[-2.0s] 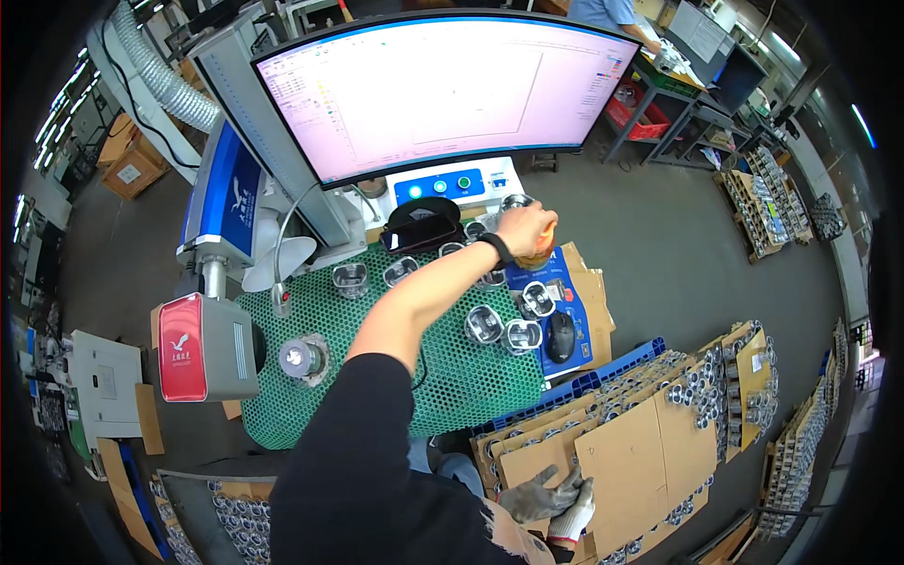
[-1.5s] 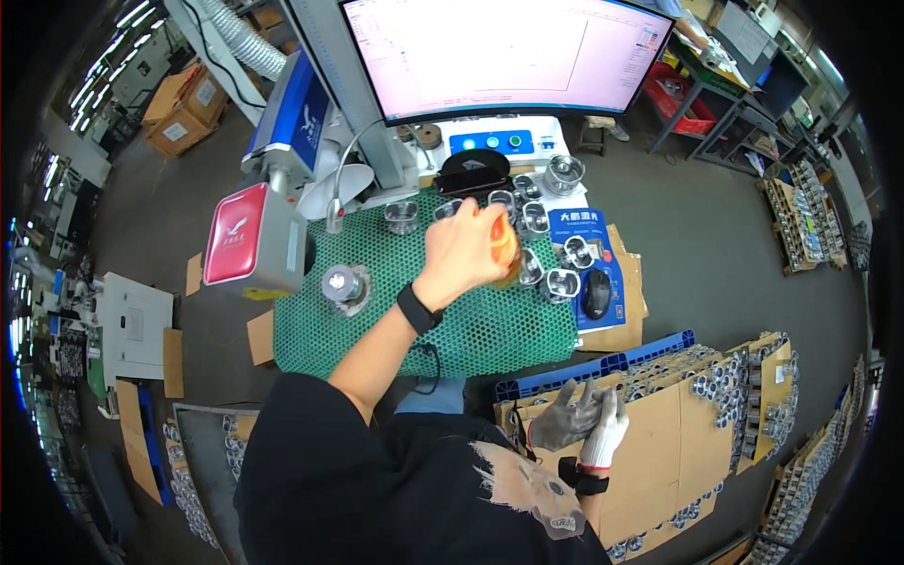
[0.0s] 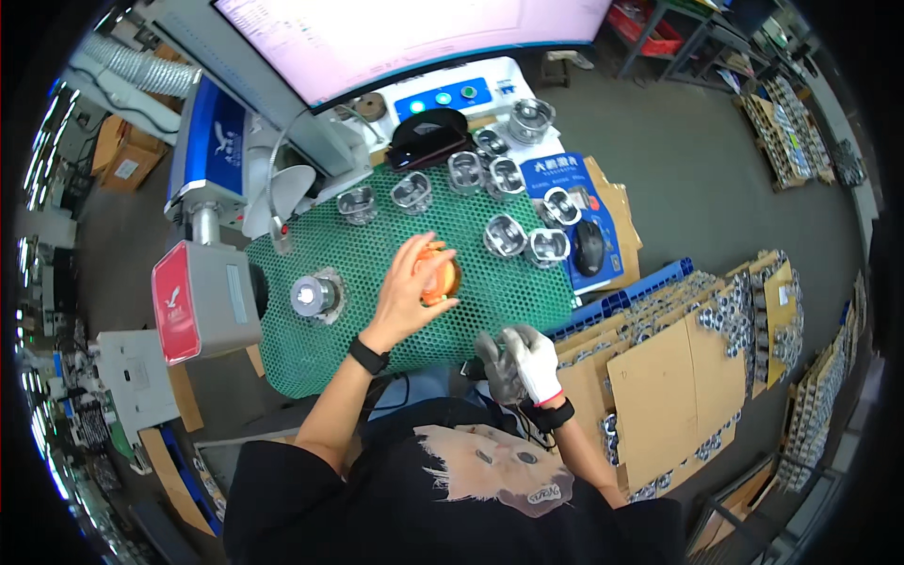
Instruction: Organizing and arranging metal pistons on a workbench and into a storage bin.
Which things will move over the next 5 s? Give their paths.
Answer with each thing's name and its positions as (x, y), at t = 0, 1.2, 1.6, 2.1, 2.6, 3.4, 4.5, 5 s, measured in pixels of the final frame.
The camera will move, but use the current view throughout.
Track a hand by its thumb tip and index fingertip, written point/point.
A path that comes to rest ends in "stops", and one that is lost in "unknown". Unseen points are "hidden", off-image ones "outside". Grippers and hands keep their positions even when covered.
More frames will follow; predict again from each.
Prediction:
drink bottle with orange lid: (438, 275) (435, 271) (436, 266) (440, 264) (492, 383) outside hidden outside
grey and white work glove: (500, 369) (531, 404) (521, 395) (518, 394) (524, 413) hidden hidden hidden
left hand: (454, 306)/(453, 253) (452, 302)/(419, 235) (456, 297)/(416, 232) (464, 296)/(419, 235) (506, 424)/(456, 325) outside unknown
right hand: (509, 332)/(507, 332) (550, 375)/(547, 372) (537, 363)/(532, 362) (533, 362)/(529, 362) (535, 366)/(533, 362) (561, 390)/(561, 380) (561, 397)/(561, 389) (565, 409)/(564, 401)

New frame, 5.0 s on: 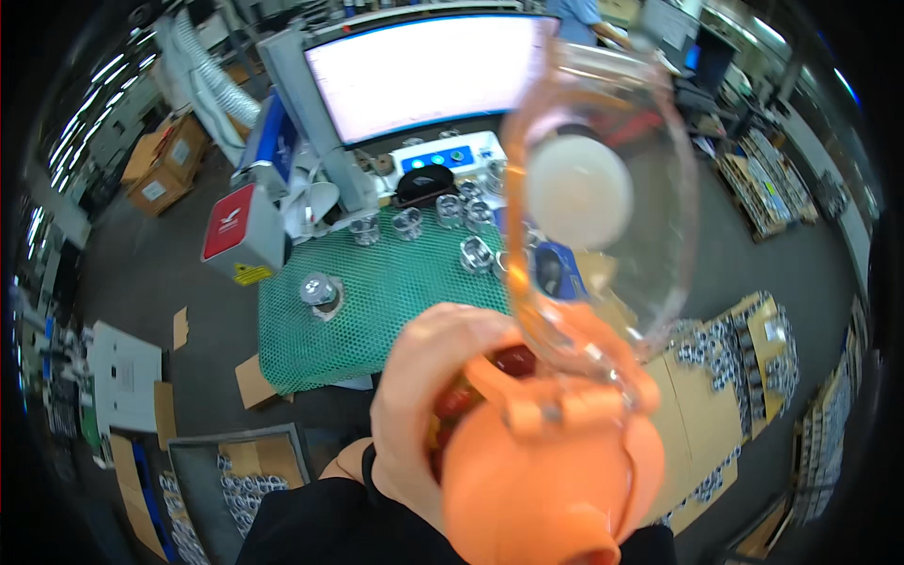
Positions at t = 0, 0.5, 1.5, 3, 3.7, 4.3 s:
drink bottle with orange lid: (544, 452) (637, 382) outside (640, 553) outside (662, 545)
left hand: (609, 466)/(394, 353) (618, 499)/(720, 405) outside (639, 547)/(697, 477) outside/(712, 516) (657, 546)/(704, 471)
right hand: (522, 367)/(523, 365) (539, 380)/(535, 381) (635, 458)/(633, 459) (574, 453)/(584, 429) (580, 470)/(596, 447) unknown

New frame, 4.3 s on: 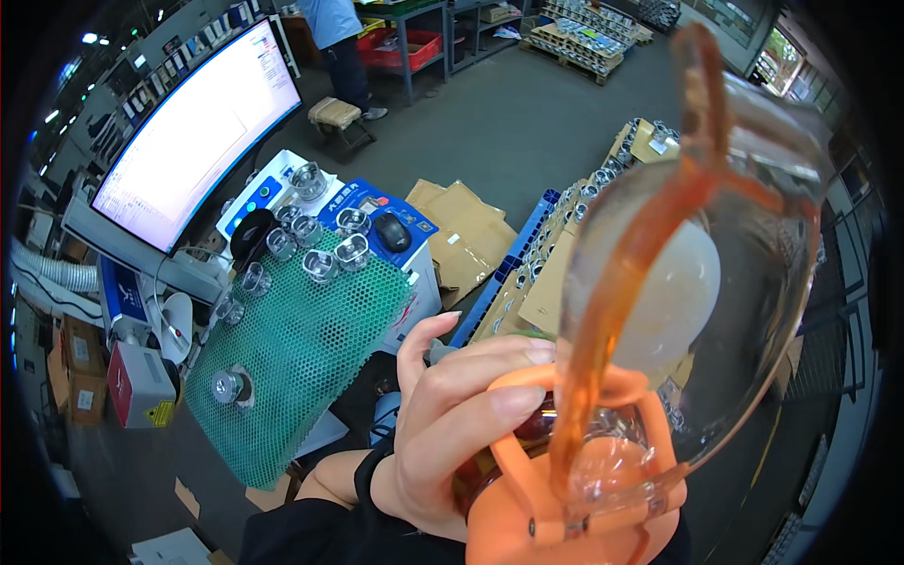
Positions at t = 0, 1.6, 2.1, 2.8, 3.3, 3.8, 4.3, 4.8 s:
drink bottle with orange lid: (568, 487) (529, 489) (532, 486) (370, 419) (337, 377) (304, 365) (273, 331) (262, 284)
left hand: (591, 471)/(537, 382) (567, 459)/(491, 387) (561, 461)/(489, 386) (491, 453)/(347, 243) (456, 376)/(419, 352) (439, 382)/(376, 344) (374, 346)/(298, 273) (291, 284)/(259, 266)

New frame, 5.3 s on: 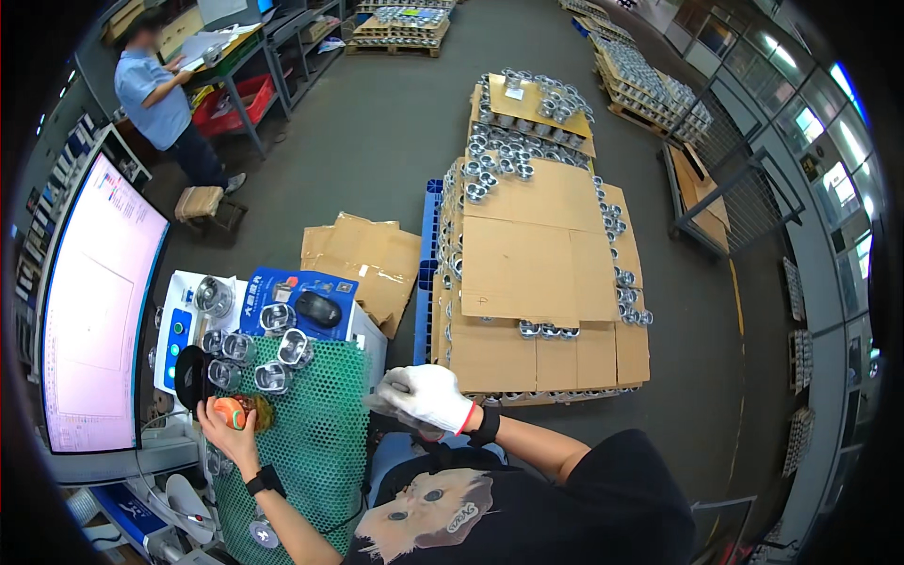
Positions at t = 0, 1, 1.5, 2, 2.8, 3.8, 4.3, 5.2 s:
grey and white work glove: (395, 408) (548, 394) (554, 427) (722, 376) (777, 355) (750, 232) (698, 211) hidden
left hand: (245, 414)/(211, 398) (458, 411)/(474, 414) (517, 446)/(517, 443) (721, 401)/(721, 398) (782, 355)/(779, 355) (747, 223)/(747, 228) (691, 198)/(679, 198) (621, 231)/(609, 228)
right hand: (381, 391)/(391, 388) (576, 352)/(555, 347) (640, 418)/(640, 397) (716, 397)/(714, 390) (766, 365)/(769, 368) (759, 247)/(760, 245) (720, 228)/(718, 223) (601, 200)/(589, 199)

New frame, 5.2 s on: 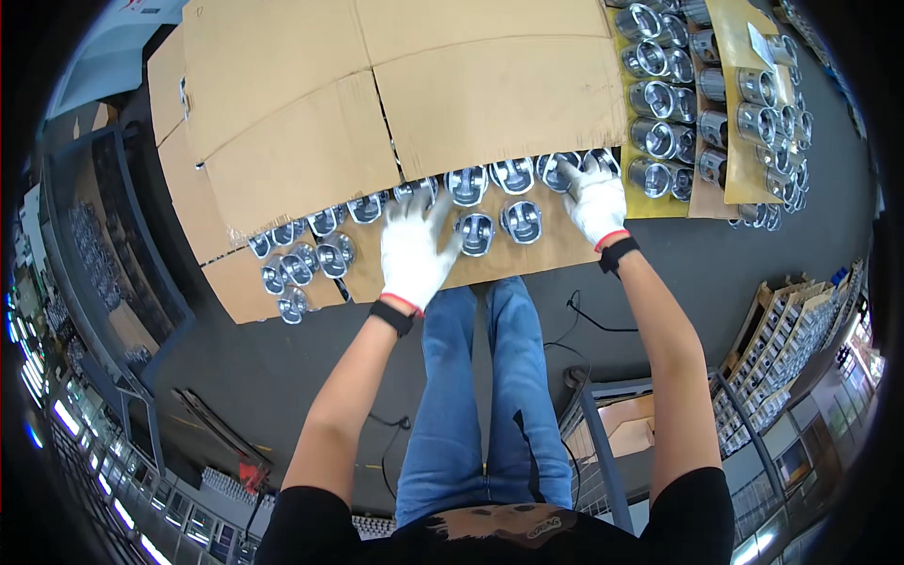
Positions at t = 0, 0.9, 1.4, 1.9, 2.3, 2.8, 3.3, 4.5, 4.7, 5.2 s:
bunch of metal pistons: (446, 215) (449, 228) (436, 247) (379, 243) (368, 388) (340, 489) (206, 455) (40, 215) hidden hidden
bunch of metal pistons: (572, 175) (549, 210) (554, 209) (563, 238) (605, 300) (502, 278) hidden (243, 244) (174, 190) hidden
left hand: (453, 237)/(447, 198) (472, 229)/(460, 198) (450, 249)/(425, 217) (377, 246)/(359, 245) (371, 396)/(364, 384) (341, 492)/(332, 486) (212, 465)/(203, 452) (39, 224)/(37, 204) unknown
right hand: (571, 197)/(565, 165) (538, 224)/(551, 193) (549, 222)/(559, 191) (568, 252)/(566, 224) (601, 305)/(609, 284) (494, 292)/(498, 272) (286, 275)/(282, 279) (232, 247)/(246, 237) (169, 199)/(187, 189) unknown

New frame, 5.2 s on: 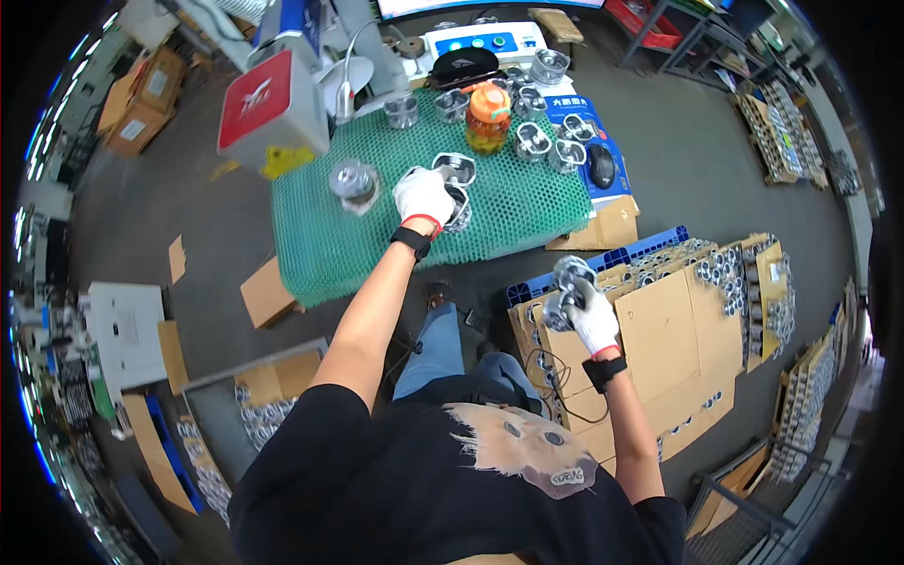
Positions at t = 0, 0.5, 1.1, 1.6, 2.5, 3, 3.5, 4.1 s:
drink bottle with orange lid: (487, 119) (487, 119) (487, 119) (489, 116) (578, 75) (578, 95) (570, 86) (570, 86)
bunch of metal pistons: (446, 188) (428, 147) stops
bunch of metal pistons: (568, 291) (499, 193) (492, 177) stops
left hand: (447, 196)/(451, 177) (436, 160)/(447, 146) (446, 235)/(445, 230) (468, 223)/(449, 234) (456, 243)/(448, 235) (457, 244)/(450, 233) (450, 230)/(443, 223) (411, 309)/(408, 301)
right hand: (568, 306)/(574, 283) (504, 206)/(497, 189) (524, 122)/(532, 131) (475, 76)/(483, 86) (588, 44)/(603, 52) (599, 68)/(610, 77) (567, 222)/(566, 209) (497, 215)/(489, 198)

